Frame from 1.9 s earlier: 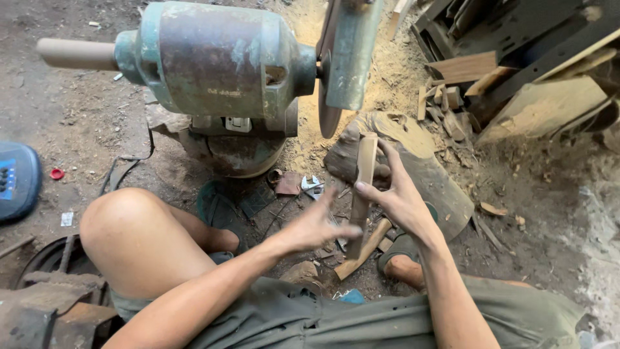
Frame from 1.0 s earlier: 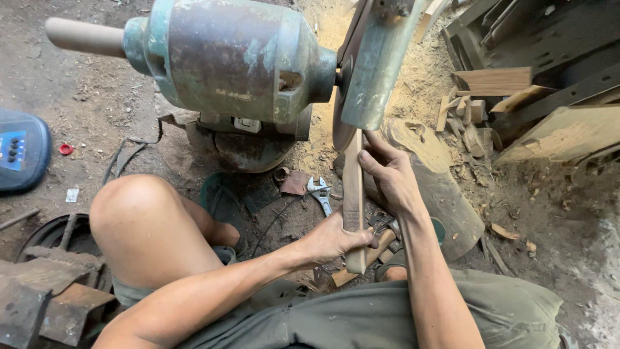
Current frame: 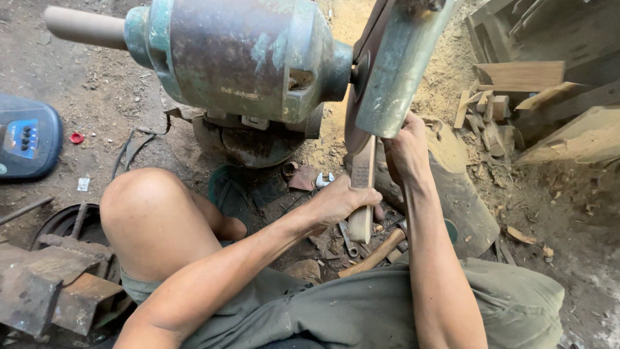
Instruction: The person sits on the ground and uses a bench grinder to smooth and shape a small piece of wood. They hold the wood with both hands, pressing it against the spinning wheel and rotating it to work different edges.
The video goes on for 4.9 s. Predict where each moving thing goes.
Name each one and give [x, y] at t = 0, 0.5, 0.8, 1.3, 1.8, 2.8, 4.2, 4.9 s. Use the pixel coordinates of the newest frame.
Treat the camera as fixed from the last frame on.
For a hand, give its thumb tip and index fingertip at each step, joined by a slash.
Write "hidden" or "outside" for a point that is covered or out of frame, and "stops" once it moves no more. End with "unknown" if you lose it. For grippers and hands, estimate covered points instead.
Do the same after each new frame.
curved wooden handle blank with a dark face: [363, 173] [354, 199] [380, 176] [363, 175] [363, 159] [368, 165] [369, 149] [361, 158]
left hand: [379, 197]/[374, 216] [371, 231]/[368, 241] [381, 245]/[360, 202] [375, 245]/[369, 231] [377, 217]/[371, 211] [376, 227]/[369, 198] [385, 204]/[379, 192] [379, 213]/[375, 202]
right hand: [377, 120]/[376, 116] [366, 144]/[364, 128] [403, 149]/[407, 117] [380, 120]/[365, 123] [378, 103]/[374, 108] [391, 116]/[372, 115] [389, 93]/[391, 78] [378, 102]/[373, 98]

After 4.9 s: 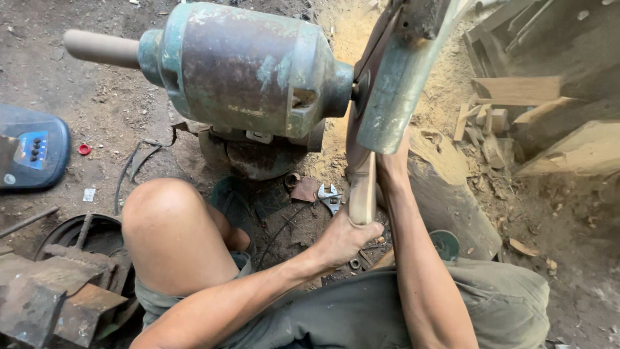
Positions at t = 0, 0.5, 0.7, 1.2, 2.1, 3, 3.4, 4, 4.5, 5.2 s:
curved wooden handle blank with a dark face: [364, 173] [386, 180] [384, 179] [372, 169] [373, 166] [377, 169] [374, 171] [376, 168] [377, 166] [394, 196]
left hand: [382, 227]/[379, 216] [380, 238]/[366, 205] [384, 238]/[372, 206] [387, 216]/[379, 190] [389, 200]/[383, 186] [391, 207]/[383, 183] [388, 209]/[380, 186] [390, 195]/[390, 184] [391, 188]/[389, 186] [354, 196]/[363, 175]
right hand: [381, 119]/[377, 115] [417, 134]/[383, 143] [408, 142]/[385, 150] [388, 125]/[386, 117] [385, 115]/[390, 103] [388, 121]/[391, 109] [383, 124]/[395, 111] [386, 106]/[390, 91] [388, 103]/[384, 96] [392, 173]/[377, 187]

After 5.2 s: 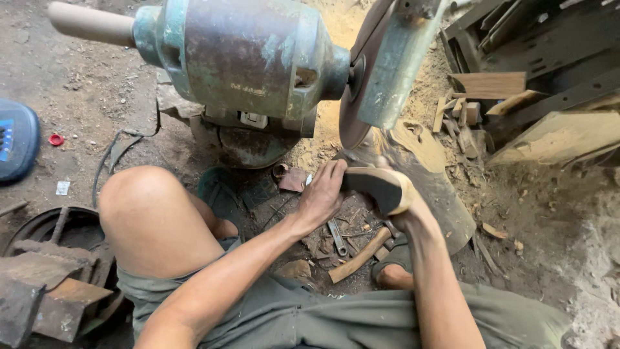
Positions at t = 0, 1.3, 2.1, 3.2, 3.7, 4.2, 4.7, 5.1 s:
curved wooden handle blank with a dark face: [376, 184] [361, 166] [370, 191] [363, 215] [360, 210] [360, 182] [377, 192] [365, 175]
left hand: [338, 187]/[346, 165] [369, 194]/[352, 172] [385, 220]/[379, 204] [374, 228]/[376, 228] [371, 227]/[372, 214] [367, 229]/[349, 191] [372, 235]/[352, 198] [357, 206]/[340, 181]
right hand: [374, 162]/[360, 176] [383, 147]/[373, 134] [377, 148]/[369, 136] [373, 146]/[372, 136] [370, 146]/[371, 132] [384, 159]/[382, 143] [416, 184]/[415, 160] [396, 189]/[403, 155]

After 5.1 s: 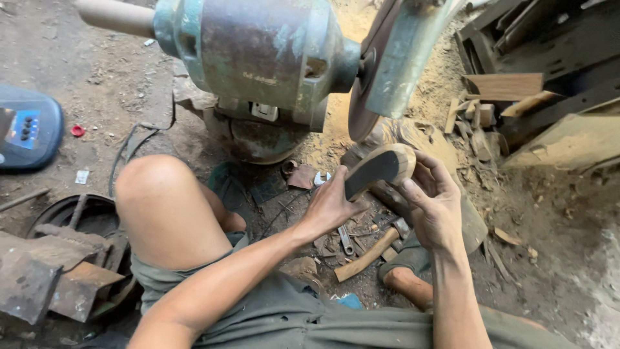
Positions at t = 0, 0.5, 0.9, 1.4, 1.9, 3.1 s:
curved wooden handle blank with a dark face: [374, 173] [362, 161] [361, 182] [355, 199] [359, 180] [348, 210]
left hand: [364, 203]/[349, 179] [368, 187]/[355, 170] [375, 206]/[367, 195] [370, 211]/[361, 213] [371, 207]/[357, 182] [346, 221]/[347, 197]
right hand: [405, 185]/[413, 152] [384, 158]/[381, 134] [376, 147]/[373, 130] [375, 140]/[375, 125] [408, 145]/[389, 144] [362, 252]/[361, 244]

